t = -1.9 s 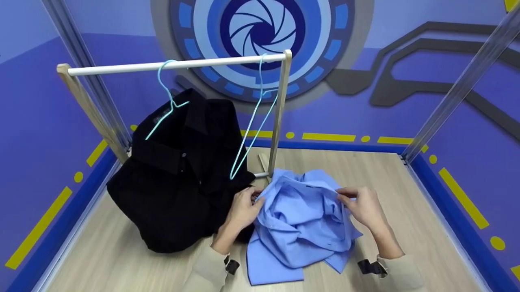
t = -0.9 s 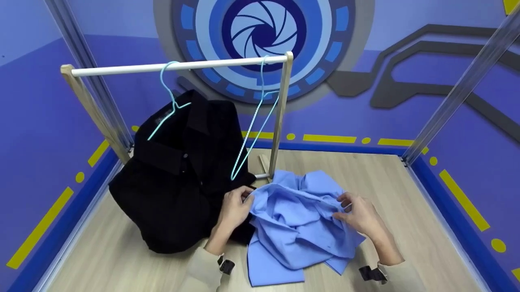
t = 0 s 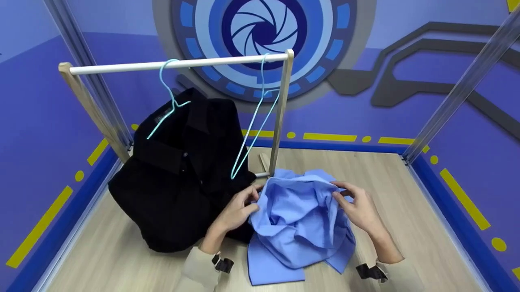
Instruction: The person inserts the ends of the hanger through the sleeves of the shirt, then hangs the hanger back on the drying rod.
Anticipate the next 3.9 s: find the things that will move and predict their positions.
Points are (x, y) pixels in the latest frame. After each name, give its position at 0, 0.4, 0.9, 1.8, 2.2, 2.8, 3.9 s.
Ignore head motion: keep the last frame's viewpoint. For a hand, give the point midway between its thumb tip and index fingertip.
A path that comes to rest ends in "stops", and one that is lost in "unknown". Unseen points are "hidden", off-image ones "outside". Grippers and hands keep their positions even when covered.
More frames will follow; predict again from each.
left hand: (260, 207) (269, 206) (273, 199) (271, 192) (267, 192) (264, 194) (242, 181)
right hand: (334, 192) (327, 196) (326, 196) (334, 184) (331, 190) (324, 204) (328, 205)

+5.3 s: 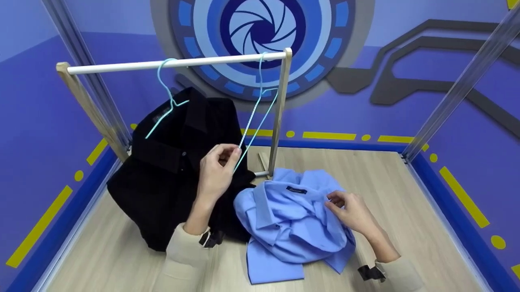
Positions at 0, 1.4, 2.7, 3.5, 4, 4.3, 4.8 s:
teal wire hanger: (258, 114) (249, 116) (227, 116) (220, 129) (220, 140) (220, 146) (227, 161)
left hand: (243, 152) (221, 148) (189, 156) (175, 170) (171, 178) (168, 182) (170, 189)

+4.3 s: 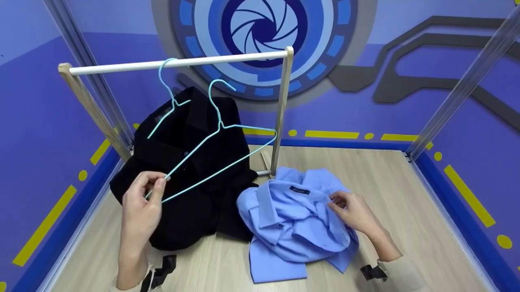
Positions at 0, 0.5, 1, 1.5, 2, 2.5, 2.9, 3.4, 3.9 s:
teal wire hanger: (222, 145) (229, 160) (247, 177) (260, 189) (274, 196) (284, 196) (292, 194) (302, 194) (311, 195)
left hand: (170, 182) (172, 189) (184, 194) (200, 201) (218, 202) (230, 203) (239, 203) (250, 205) (258, 206)
right hand: (330, 204) (330, 204) (332, 202) (333, 197) (332, 195) (329, 192) (325, 188) (321, 188) (319, 184)

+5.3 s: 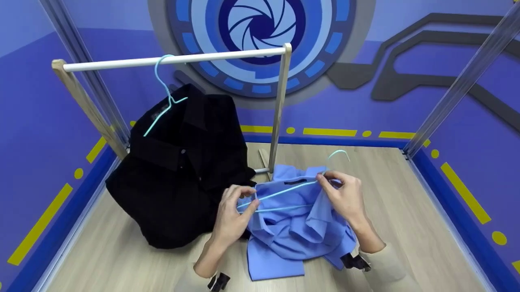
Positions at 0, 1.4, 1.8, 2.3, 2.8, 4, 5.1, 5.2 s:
left hand: (260, 199) (251, 209) (243, 200) (235, 191) (235, 189) (262, 205) (258, 196) (259, 198)

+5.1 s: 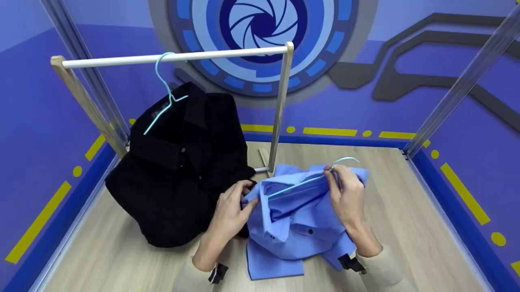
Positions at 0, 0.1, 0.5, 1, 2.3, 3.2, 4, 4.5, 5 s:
light blue button-up shirt: (299, 219) (299, 220) (301, 219) (300, 220) (293, 220) (280, 211) (263, 206) (248, 200) (239, 199)
teal wire hanger: (319, 183) (319, 184) (324, 182) (320, 183) (296, 177) (269, 167) (246, 159) (224, 154) (212, 151)
left hand: (258, 195) (259, 197) (258, 207) (264, 205) (245, 195) (220, 195) (198, 194) (177, 195) (164, 196)
right hand: (328, 173) (329, 174) (335, 171) (330, 173) (333, 172) (336, 185) (319, 207) (312, 210) (306, 210)

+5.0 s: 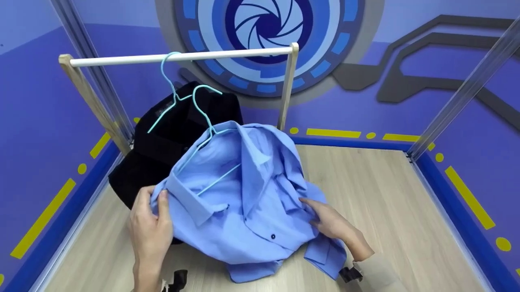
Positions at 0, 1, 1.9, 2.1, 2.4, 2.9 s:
light blue button-up shirt: (242, 199) (232, 190) (230, 181) (230, 179) (231, 177) (232, 182)
teal wire hanger: (215, 150) (197, 139) (198, 120) (202, 118) (206, 114) (216, 115)
left hand: (168, 194) (150, 187) (153, 170) (158, 165) (164, 159) (176, 153)
right hand: (308, 212) (312, 207) (297, 216) (294, 220) (291, 219) (279, 220)

